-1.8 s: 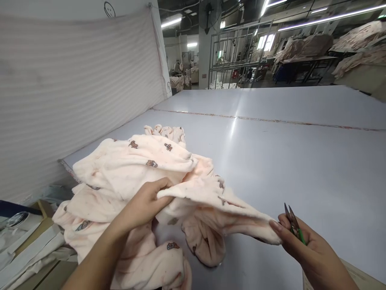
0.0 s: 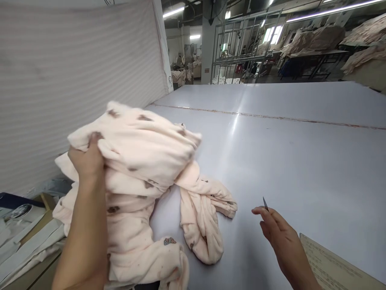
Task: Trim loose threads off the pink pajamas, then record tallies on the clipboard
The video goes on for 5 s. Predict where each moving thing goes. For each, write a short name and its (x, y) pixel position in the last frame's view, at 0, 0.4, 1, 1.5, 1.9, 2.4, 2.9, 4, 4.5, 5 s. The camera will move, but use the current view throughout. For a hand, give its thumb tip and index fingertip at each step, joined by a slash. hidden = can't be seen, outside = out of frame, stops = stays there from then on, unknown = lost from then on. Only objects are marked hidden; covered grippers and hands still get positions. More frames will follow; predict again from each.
pink bear-print pajama garment: (156, 165) (158, 170) (163, 176) (167, 183) (161, 182) (157, 186) (156, 185) (155, 189) stops
green thread snips: (267, 207) (237, 201) (235, 224) (251, 205) (256, 205) (242, 231) (246, 214) (233, 232) hidden hidden
left hand: (110, 141)/(123, 138) (103, 154)/(83, 137) (200, 171)/(200, 174) (234, 222)/(236, 201) (217, 203)/(211, 211) (215, 206)/(205, 214) (201, 195)/(206, 186) (217, 209)/(212, 206) (218, 212)/(213, 208) (214, 212)/(213, 209)
right hand: (258, 212)/(254, 212) (226, 195)/(226, 196) (222, 216)/(224, 211) (239, 202)/(239, 215) (240, 205)/(237, 207) (231, 231)/(229, 230) (246, 219)/(238, 220) (224, 236)/(221, 233) unknown

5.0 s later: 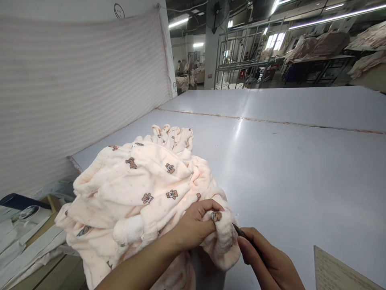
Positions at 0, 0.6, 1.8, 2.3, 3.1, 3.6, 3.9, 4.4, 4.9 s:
pink bear-print pajama garment: (160, 193) (160, 189) (154, 193) (141, 183) (141, 183) hidden hidden hidden hidden
green thread snips: hidden (312, 241) (254, 222) (312, 258) outside outside stops
left hand: (224, 218)/(223, 216) (221, 211)/(220, 210) (226, 216)/(230, 210) unknown

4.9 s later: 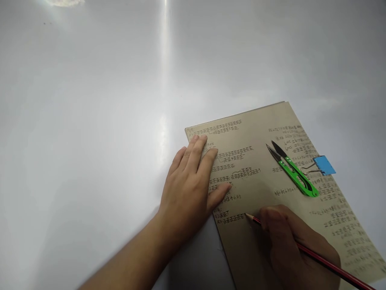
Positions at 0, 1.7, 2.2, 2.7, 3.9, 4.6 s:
red and black pencil: (308, 251) hidden (283, 257) (281, 258) stops

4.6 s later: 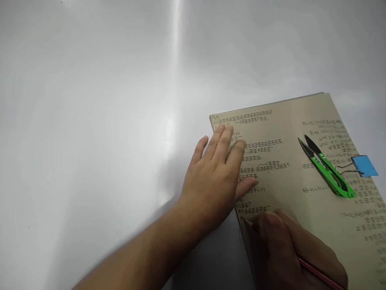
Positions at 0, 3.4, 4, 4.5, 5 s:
red and black pencil: (298, 259) hidden (303, 252) stops

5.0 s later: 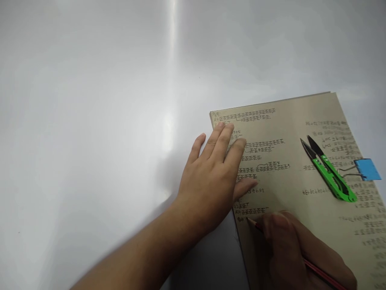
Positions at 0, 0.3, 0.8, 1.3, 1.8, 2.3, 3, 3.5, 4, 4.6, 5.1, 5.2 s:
green thread snips: (329, 170) (329, 170) (329, 170) (329, 170) (329, 170) (329, 170) (329, 170) (329, 170) (329, 170) outside outside outside
red and black pencil: (303, 259) (303, 259) (302, 261) (302, 261) (302, 262) (302, 260) (342, 256) (344, 250) (369, 278) outside hidden hidden
right hand: (276, 215)/(268, 241) (274, 215)/(269, 242) (274, 216)/(266, 242) (273, 217)/(269, 247) (274, 216)/(269, 247) (278, 216)/(273, 250) (322, 216)/(302, 224) (307, 213)/(309, 208) (336, 224)/(299, 217) outside unknown

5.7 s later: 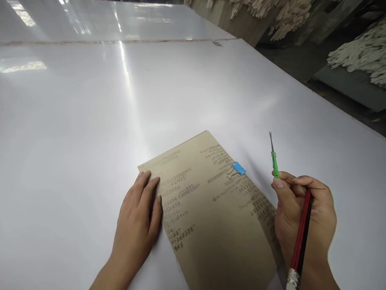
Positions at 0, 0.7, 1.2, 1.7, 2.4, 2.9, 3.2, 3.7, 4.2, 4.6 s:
green thread snips: (274, 161) (239, 171) (215, 178) stops
red and black pencil: (302, 230) (257, 228) (236, 245) (209, 268) (201, 258) stops
right hand: (274, 182)/(295, 181) (239, 188)/(257, 184) unknown

